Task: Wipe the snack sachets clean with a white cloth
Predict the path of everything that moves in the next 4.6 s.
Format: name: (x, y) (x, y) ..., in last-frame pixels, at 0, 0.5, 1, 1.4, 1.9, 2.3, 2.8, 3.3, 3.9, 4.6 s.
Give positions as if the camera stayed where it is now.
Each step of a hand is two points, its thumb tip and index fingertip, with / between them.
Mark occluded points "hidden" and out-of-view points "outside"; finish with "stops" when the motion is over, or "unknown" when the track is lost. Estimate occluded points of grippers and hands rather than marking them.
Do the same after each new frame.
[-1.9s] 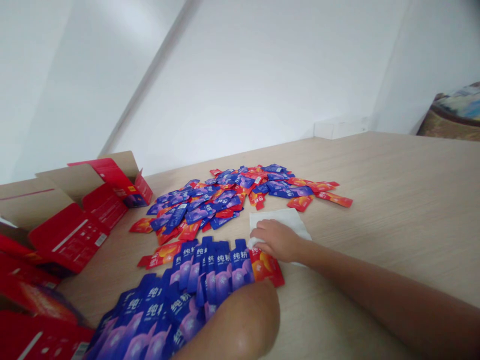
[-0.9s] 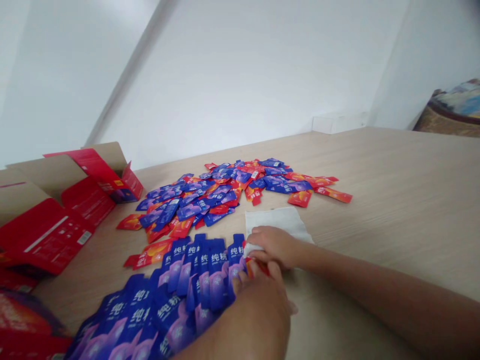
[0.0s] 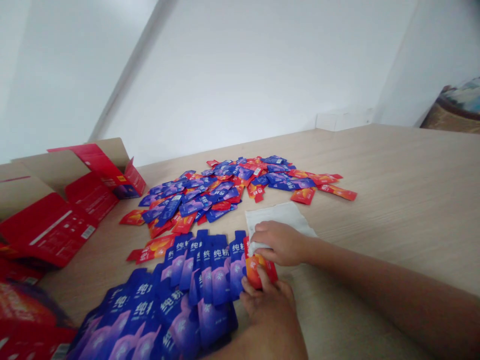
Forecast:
right hand: (259, 252)/(259, 249) (256, 249)/(255, 244) (256, 247)/(256, 242) (257, 255)/(255, 250) (256, 251)/(255, 246) (255, 240)/(256, 236) (255, 241)/(257, 237) (255, 239)/(259, 236) (256, 234)/(260, 231) (254, 248)/(254, 242)

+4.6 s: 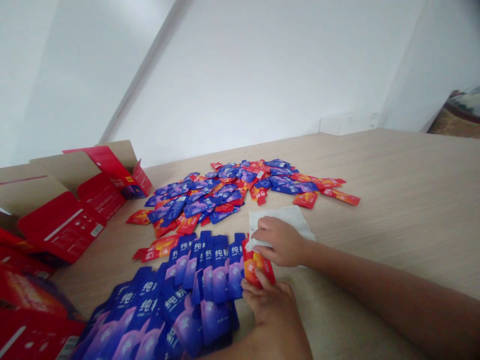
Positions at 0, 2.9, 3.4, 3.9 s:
white cloth: (283, 222) (360, 232) stops
red-orange snack sachet: (306, 200) hidden (284, 232) (271, 260)
left hand: (269, 295)/(272, 285) (234, 296)/(248, 287) (235, 324)/(232, 300) (226, 348)/(228, 319)

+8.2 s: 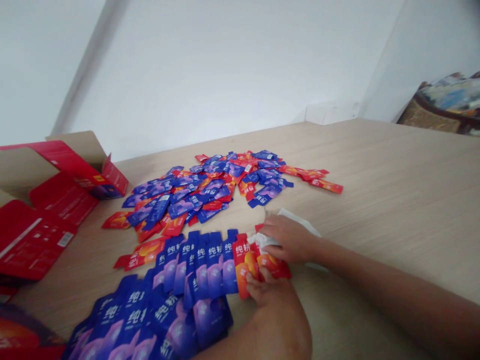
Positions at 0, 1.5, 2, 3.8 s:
white cloth: (297, 228) (297, 227) (300, 229) (308, 268)
left hand: (275, 291)/(274, 273) (274, 291)/(276, 271) (273, 291)/(270, 271) (242, 286)/(250, 274)
right hand: (266, 249)/(263, 239) (267, 254)/(262, 242) (264, 250)/(262, 238) (271, 243)/(273, 235)

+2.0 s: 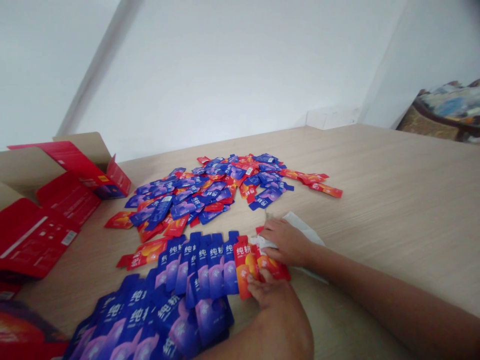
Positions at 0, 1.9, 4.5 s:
white cloth: (300, 232) (308, 270) (343, 229)
left hand: (273, 292)/(270, 273) (243, 286)/(251, 275) (229, 269)/(225, 251)
right hand: (265, 252)/(263, 241) (271, 245)/(274, 238) unknown

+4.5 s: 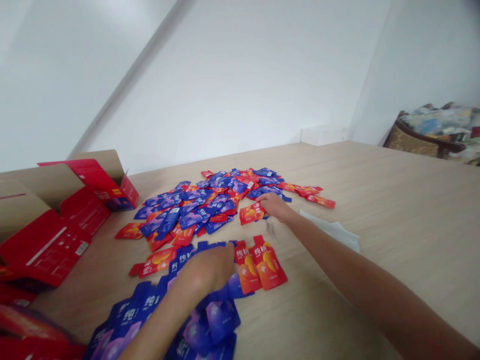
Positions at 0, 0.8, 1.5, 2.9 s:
white cloth: (334, 232) (334, 232) (320, 249) (296, 229)
red-orange snack sachet: hidden (294, 251) (283, 256) (283, 256)
left hand: (237, 269)/(233, 256) (235, 279)/(230, 268) (244, 289)/(242, 281) unknown

